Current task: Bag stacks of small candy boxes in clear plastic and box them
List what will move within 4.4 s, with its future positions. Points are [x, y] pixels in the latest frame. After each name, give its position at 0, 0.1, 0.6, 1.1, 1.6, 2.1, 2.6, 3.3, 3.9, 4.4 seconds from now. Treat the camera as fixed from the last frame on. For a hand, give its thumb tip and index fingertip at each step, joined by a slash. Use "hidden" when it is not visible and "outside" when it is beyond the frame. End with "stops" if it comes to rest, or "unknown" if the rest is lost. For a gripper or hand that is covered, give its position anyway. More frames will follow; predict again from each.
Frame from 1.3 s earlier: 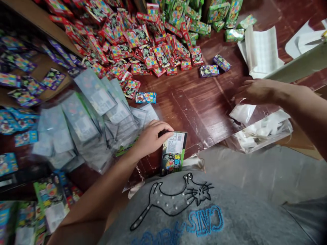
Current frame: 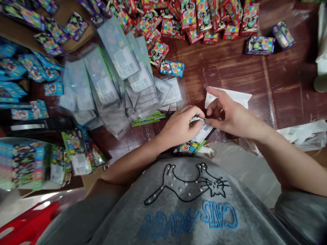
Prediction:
clear candy bag with green-black card: [195, 139] [193, 138] [166, 103] [181, 130] [180, 136] [180, 138] [182, 141] [67, 157] [71, 156] [71, 156]
left hand: [198, 121]/[202, 119] [195, 122]/[200, 119] [130, 108]/[123, 93] [171, 125]/[164, 110] [168, 121]/[166, 118] [171, 120]/[170, 122] [176, 128]/[174, 127] [27, 139]/[40, 134] [84, 111]/[102, 109] [131, 99]/[130, 88]
right hand: [205, 123]/[202, 90] [205, 121]/[202, 90] [202, 124]/[223, 91] [185, 119]/[209, 93] [187, 125]/[205, 95] [182, 122]/[198, 86] [183, 133]/[186, 130] unknown

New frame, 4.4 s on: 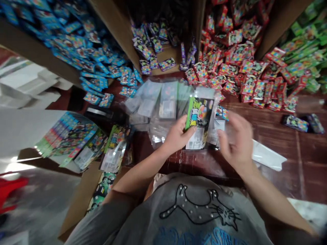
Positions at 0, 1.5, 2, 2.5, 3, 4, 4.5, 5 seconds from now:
clear candy bag with green-black card: [199, 120] [217, 143] [213, 139] [207, 132] [184, 142] [162, 148] [168, 154] [168, 154]
small purple candy box: [295, 123] [295, 123] [295, 123] [295, 123] [294, 119] hidden hidden [254, 119]
left hand: [198, 128]/[198, 119] [216, 150]/[209, 139] [205, 143]/[199, 149] [207, 142]/[200, 140] [185, 147]/[179, 146] [161, 156]/[174, 146] [238, 128]/[244, 102] [264, 116]/[264, 103]
right hand: [211, 135]/[219, 113] [227, 141]/[222, 144] [223, 139]/[220, 135] [212, 146]/[211, 137] [280, 116]/[288, 111] [232, 123]/[228, 106] unknown

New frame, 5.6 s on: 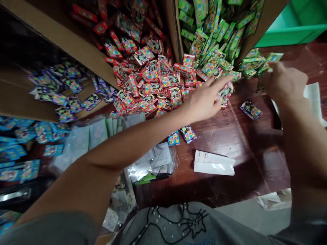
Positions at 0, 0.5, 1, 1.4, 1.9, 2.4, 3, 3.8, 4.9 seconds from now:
small white sticker sheet: [214, 163] [214, 163] [261, 157] [264, 156] stops
clear candy bag with green-black card: [106, 218] [106, 218] [106, 218] [106, 218] [106, 218] [106, 218] [96, 235] [153, 201] [147, 225]
small blue candy box: [174, 138] [175, 139] [176, 140] hidden hidden hidden [186, 210] [179, 208] [177, 216]
small purple candy box: [188, 134] [188, 134] [188, 134] [203, 139] [205, 197] [206, 204] [196, 215] hidden hidden
small red candy box: hidden [203, 127] [202, 128] [213, 128] [214, 186] [215, 189] [212, 192] [208, 198] [208, 198]
small green candy box: [263, 83] [218, 127] [218, 127] [223, 125] [229, 184] [226, 185] [223, 188] stops
left hand: [216, 99]/[231, 80] [203, 131]/[200, 114] [181, 142]/[182, 123] [204, 147]/[202, 120] [209, 202]/[205, 173] [211, 204]/[203, 172] [109, 235]/[125, 211] [167, 208]/[163, 182] [166, 223]/[158, 203]
right hand: [268, 74]/[272, 68] [220, 144]/[225, 120] [265, 168]/[276, 138] [222, 133]/[213, 116] [232, 191]/[221, 174] unknown

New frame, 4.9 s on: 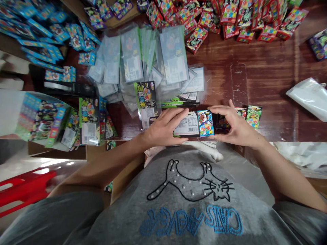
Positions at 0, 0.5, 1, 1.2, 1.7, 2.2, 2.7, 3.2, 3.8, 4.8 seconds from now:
clear candy bag with green-black card: [176, 124] [180, 127] [181, 121] [182, 121] [183, 119] [186, 120] [190, 120] [192, 119] [192, 116] [211, 108]
small blue candy box: [205, 123] [210, 129] [205, 121] [205, 121] hidden hidden hidden hidden hidden hidden
small purple candy box: hidden hidden [219, 120] [217, 124] [212, 121] [213, 123] [213, 122] hidden hidden hidden
small red candy box: [240, 114] [240, 114] [235, 123] [235, 125] [235, 125] [235, 125] [233, 124] [231, 123] [218, 116] hidden
small green candy box: [253, 116] [253, 116] [253, 116] [253, 116] [253, 116] [253, 116] [253, 116] [248, 124] [229, 118] [225, 89]
left hand: [186, 137]/[190, 107] [189, 141]/[195, 112] [189, 134]/[193, 109] [192, 135]/[196, 110] [192, 132]/[196, 107] [194, 134]/[200, 107] [198, 134]/[206, 107] [199, 133]/[205, 109] [200, 131]/[205, 106] [213, 112]/[206, 80]
right hand: [211, 136]/[210, 109] [209, 143]/[209, 118] [226, 134]/[223, 111] [221, 136]/[214, 117] [213, 133]/[210, 115] [216, 136]/[217, 117] [215, 137]/[212, 117] [233, 136]/[233, 113] [221, 136]/[222, 104] [226, 110]/[231, 89]

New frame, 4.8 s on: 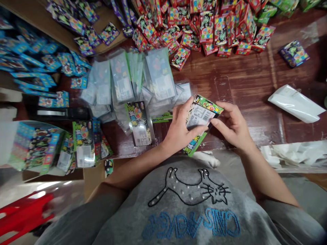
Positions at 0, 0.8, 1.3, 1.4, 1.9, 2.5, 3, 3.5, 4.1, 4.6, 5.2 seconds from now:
small white sticker sheet: [296, 103] [296, 103] [296, 103] [296, 103] [296, 103] [291, 104] [236, 115] [234, 111] [222, 110] stops
clear candy bag with green-black card: [198, 124] [173, 133] [164, 135] [164, 135] [185, 133] [206, 136] [210, 133] [206, 131] [200, 133] [180, 140] [173, 123]
left hand: [202, 125]/[192, 98] [170, 113]/[169, 113] [165, 116]/[164, 116] [165, 114]/[165, 115] [179, 118]/[177, 118] [206, 115]/[207, 118] [219, 116]/[222, 120] [214, 114]/[218, 116] [204, 117]/[208, 117] [192, 124]/[188, 121] [164, 138]/[158, 125]
right hand: [213, 124]/[216, 104] [188, 120]/[188, 114] [175, 116]/[182, 115] [174, 115]/[181, 115] [192, 121]/[193, 122] [277, 89]/[280, 92] [230, 101]/[224, 99] [238, 97]/[237, 101] [211, 119]/[211, 93] [195, 124]/[195, 93] [197, 117]/[220, 95]

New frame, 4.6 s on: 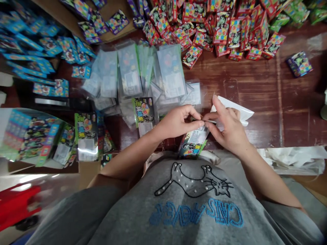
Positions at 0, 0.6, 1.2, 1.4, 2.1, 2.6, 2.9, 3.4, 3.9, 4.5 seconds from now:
clear candy bag with green-black card: [194, 140] [185, 122] [179, 143] [179, 142] [168, 145] [172, 151] [155, 151] [73, 137] stops
clear candy bag with green-black card: [145, 117] [145, 117] [145, 117] [145, 117] [145, 117] [145, 117] [145, 117] [145, 117] [147, 123] [173, 126]
left hand: [202, 125]/[198, 121] [172, 136]/[166, 123] [180, 134]/[179, 121] [176, 127]/[177, 123] [170, 127]/[170, 126] [176, 133]/[175, 132] [161, 135]/[165, 132] [102, 139]/[69, 122] [142, 117]/[138, 99] [175, 124]/[175, 105]
right hand: [205, 124]/[210, 95] [207, 118]/[233, 98] [194, 130]/[206, 104] [194, 128]/[217, 103] [182, 127]/[195, 95] [183, 133]/[185, 128] [173, 133]/[169, 131] [116, 111]/[116, 88] [145, 103]/[136, 78] [172, 116]/[178, 104]

